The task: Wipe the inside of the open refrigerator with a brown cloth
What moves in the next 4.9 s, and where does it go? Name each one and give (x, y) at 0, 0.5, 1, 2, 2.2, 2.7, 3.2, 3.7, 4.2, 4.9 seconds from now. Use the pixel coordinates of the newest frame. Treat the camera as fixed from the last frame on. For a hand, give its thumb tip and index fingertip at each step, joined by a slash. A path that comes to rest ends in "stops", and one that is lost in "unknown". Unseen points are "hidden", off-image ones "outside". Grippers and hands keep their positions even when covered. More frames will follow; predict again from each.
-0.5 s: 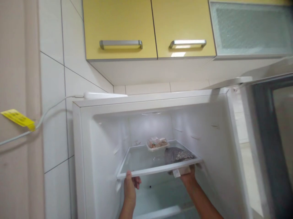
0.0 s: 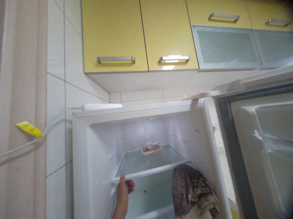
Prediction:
brown patterned cloth: (193, 192) (185, 150) (177, 151) (174, 150) (173, 150) (164, 160) (130, 166) (175, 157) (143, 171) (128, 158)
left hand: (123, 173)/(131, 185) (124, 172)/(131, 184) (124, 172)/(132, 184) (126, 173)/(133, 178) (126, 171)/(134, 181) (125, 172)/(135, 181) (127, 174)/(130, 180) (125, 172)/(133, 181) (124, 173)/(133, 180) (133, 178)/(136, 180)
right hand: (194, 178)/(201, 176) (178, 157)/(176, 148) (165, 153)/(168, 153) unknown

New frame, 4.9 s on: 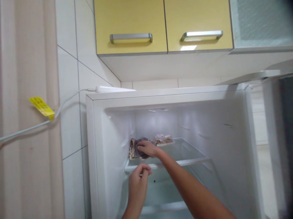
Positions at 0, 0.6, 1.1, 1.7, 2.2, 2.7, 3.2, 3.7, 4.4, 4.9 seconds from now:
brown patterned cloth: (139, 148) (142, 143) (143, 142) (144, 159) (142, 152) (144, 157) (147, 162) (119, 149) (132, 136) (134, 136)
left hand: (147, 169)/(150, 171) (157, 149)/(148, 141) (156, 148)/(149, 142) (159, 174)/(152, 155) (150, 161)/(150, 152) unknown
right hand: (139, 149)/(139, 146) (184, 145)/(182, 146) (185, 145)/(182, 147) (184, 147)/(182, 146) (190, 146)/(186, 145) (190, 147)/(187, 146) stops

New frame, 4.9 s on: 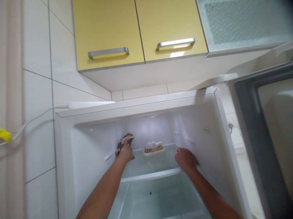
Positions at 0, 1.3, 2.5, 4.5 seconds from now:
brown patterned cloth: (125, 145) (114, 133) (97, 139) hidden
left hand: (130, 157)/(130, 156) (118, 143)/(118, 144) (102, 150)/(107, 149) unknown

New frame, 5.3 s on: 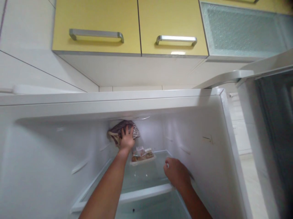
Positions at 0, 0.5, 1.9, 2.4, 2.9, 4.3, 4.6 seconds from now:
brown patterned cloth: (123, 132) (133, 130) hidden hidden (140, 128) (162, 128) (172, 134)
left hand: (133, 139)/(133, 128) (142, 133)/(140, 125) unknown
right hand: (167, 164)/(166, 165) (168, 163)/(166, 166) (169, 164)/(167, 167) (168, 164)/(166, 166) (168, 164)/(166, 166) (170, 163)/(167, 164) (167, 166)/(162, 155)

